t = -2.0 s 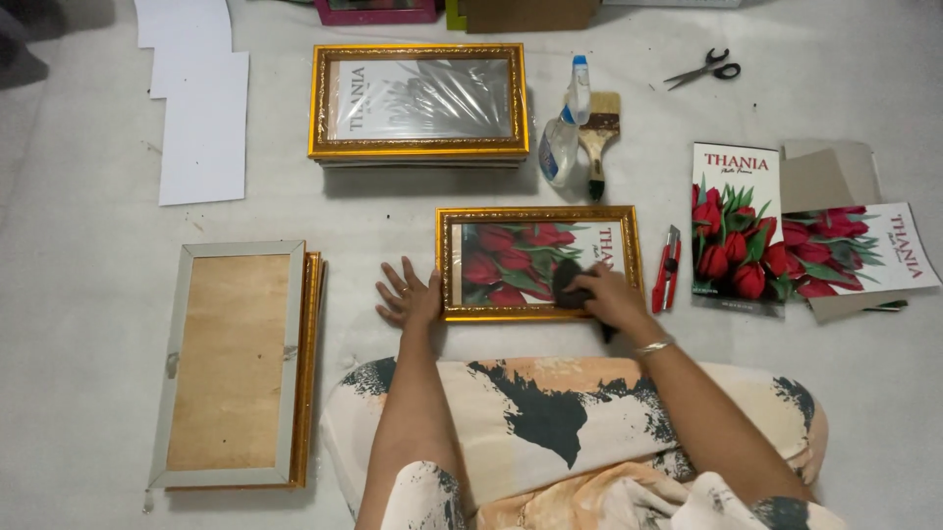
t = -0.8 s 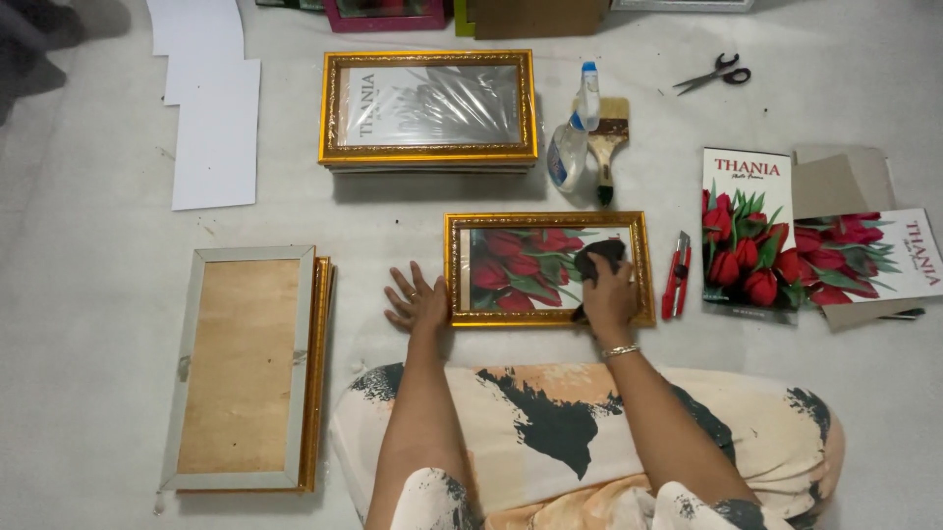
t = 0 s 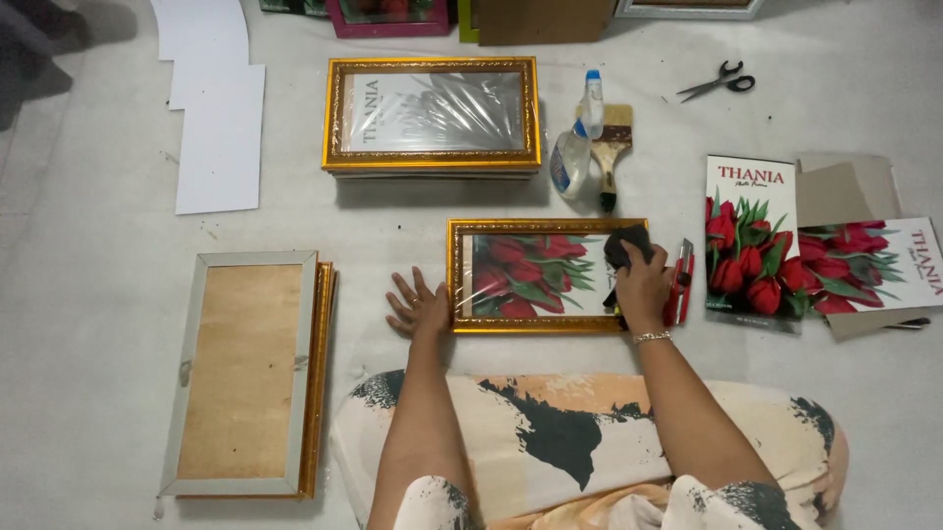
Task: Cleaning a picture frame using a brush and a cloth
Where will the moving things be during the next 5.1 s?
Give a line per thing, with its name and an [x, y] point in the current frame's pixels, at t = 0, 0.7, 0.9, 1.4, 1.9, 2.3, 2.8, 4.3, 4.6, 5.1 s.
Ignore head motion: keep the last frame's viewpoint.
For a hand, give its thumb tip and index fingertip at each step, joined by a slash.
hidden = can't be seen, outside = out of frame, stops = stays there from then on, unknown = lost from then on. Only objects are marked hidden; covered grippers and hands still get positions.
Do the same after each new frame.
dark cleaning cloth: [628, 247] [500, 234] [602, 238] [520, 239] [599, 266] [524, 264] [604, 284] [493, 299] [505, 295] [594, 271]
right hand: [624, 271]/[622, 243] [507, 262]/[491, 230] [602, 263]/[593, 230] [498, 266]/[506, 232] [607, 293]/[597, 264] [512, 291]/[515, 260] [613, 304]/[605, 287] [494, 326]/[487, 304] [521, 321]/[501, 297] [580, 294]/[587, 267]

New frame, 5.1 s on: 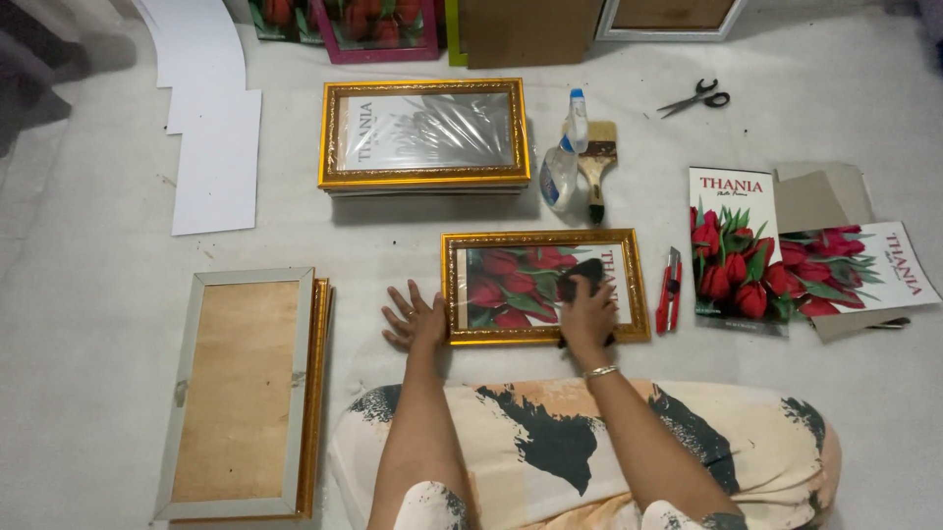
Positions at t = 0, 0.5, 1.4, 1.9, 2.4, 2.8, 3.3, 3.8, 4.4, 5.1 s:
dark cleaning cloth: [582, 280] [512, 280] [493, 264] [580, 256] [518, 248] [619, 252] [469, 276] [593, 270] [582, 298] [465, 312]
right hand: [569, 303]/[575, 276] [519, 313]/[499, 277] [495, 283]/[482, 264] [560, 273]/[567, 248] [526, 278]/[505, 251] [597, 275]/[608, 245] [481, 308]/[459, 285] [571, 296]/[578, 267] [599, 319]/[577, 308] [486, 338]/[464, 313]

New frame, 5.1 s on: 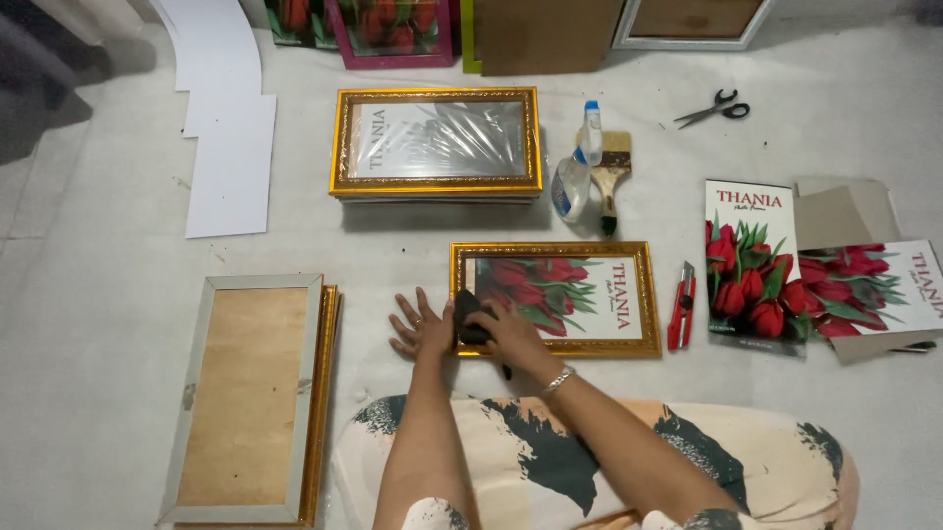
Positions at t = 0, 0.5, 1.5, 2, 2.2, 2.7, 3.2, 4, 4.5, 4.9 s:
dark cleaning cloth: [471, 317] [607, 319] [595, 305] [491, 301] [585, 281] [476, 293] [620, 261] [516, 251] [589, 254] [464, 282]
right hand: [492, 343]/[471, 317] [629, 337]/[607, 318] [601, 326]/[588, 306] [501, 322]/[487, 305] [588, 297]/[578, 278] [469, 319]/[464, 295] [615, 278]/[613, 255] [521, 272]/[507, 246] [573, 271]/[585, 243] [471, 310]/[454, 288]

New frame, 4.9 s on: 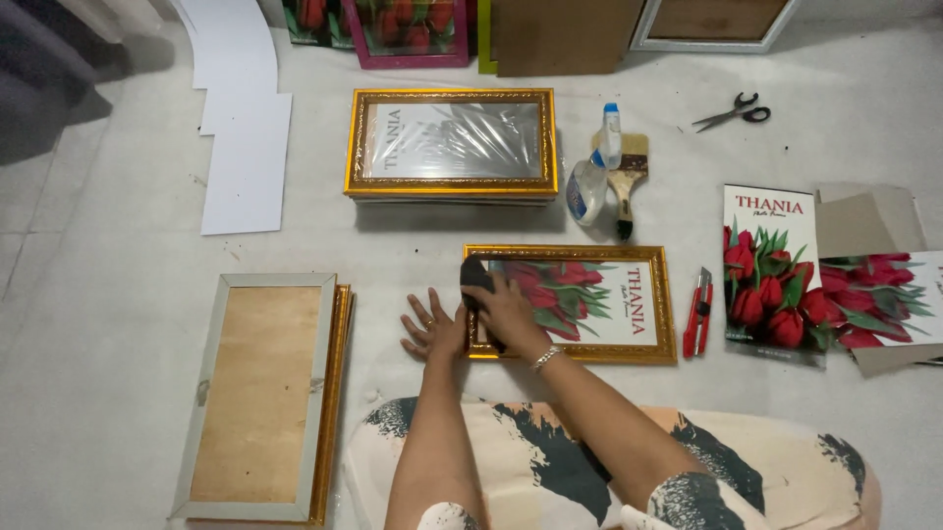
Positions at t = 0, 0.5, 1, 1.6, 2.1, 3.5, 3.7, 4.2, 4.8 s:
dark cleaning cloth: [476, 283] [643, 282] [543, 274] [630, 297] [485, 316] [623, 324] [622, 323] [492, 320] [581, 299]
right hand: [482, 311]/[466, 288] [629, 288]/[644, 274] [523, 299]/[543, 265] [617, 323]/[637, 297] [488, 351]/[485, 313] [645, 340]/[631, 312] [634, 341]/[628, 311] [502, 345]/[497, 314] [570, 324]/[587, 298]

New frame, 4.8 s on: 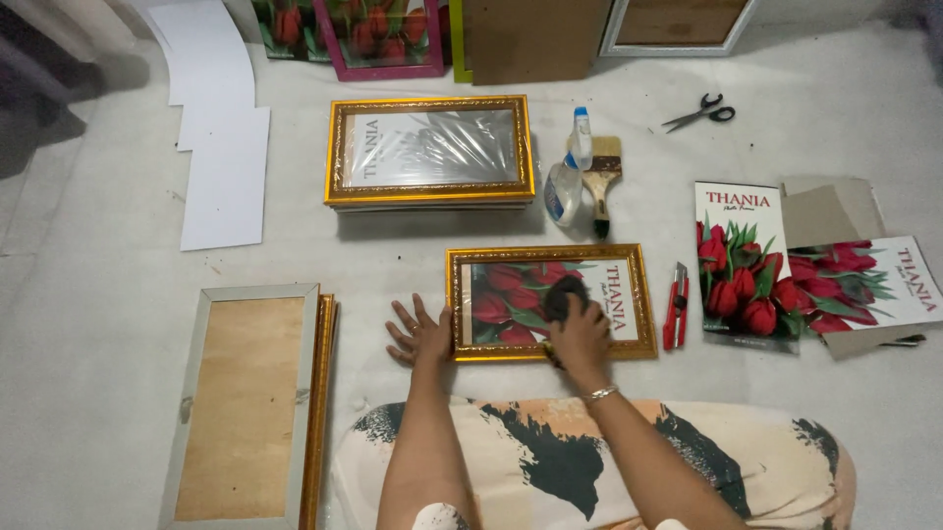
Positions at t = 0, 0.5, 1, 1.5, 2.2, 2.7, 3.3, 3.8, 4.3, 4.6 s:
dark cleaning cloth: [564, 299] [536, 283] [552, 278] [528, 271] [464, 273] [614, 263] [475, 291] [583, 288] [525, 306] [583, 299]
right hand: [555, 324]/[571, 297] [535, 308]/[534, 276] [538, 303]/[554, 271] [535, 296]/[525, 267] [463, 303]/[450, 269] [607, 287]/[608, 257] [485, 316]/[471, 282] [568, 309]/[583, 281] [533, 329]/[521, 298] [573, 323]/[580, 294]

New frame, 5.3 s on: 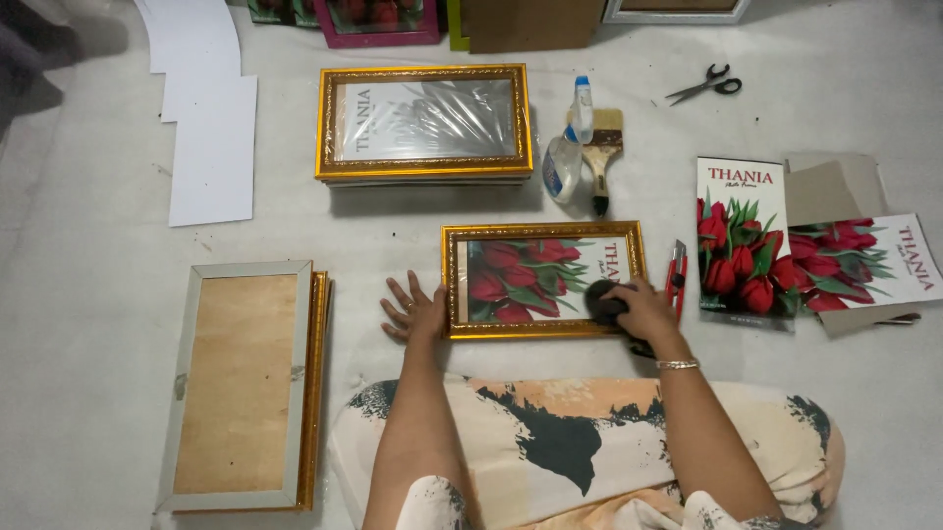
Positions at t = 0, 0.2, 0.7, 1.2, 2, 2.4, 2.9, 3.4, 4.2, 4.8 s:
dark cleaning cloth: [604, 302] [599, 295] [510, 288] [508, 276] [539, 250] [527, 251] [546, 246] [564, 260] [542, 279] [466, 304]
right hand: [622, 314]/[607, 297] [608, 310]/[599, 292] [515, 308]/[508, 278] [500, 299]/[507, 266] [528, 272]/[541, 243] [527, 273]/[528, 243] [533, 265]/[551, 238] [563, 286]/[565, 254] [542, 304]/[541, 272] [466, 328]/[461, 295]

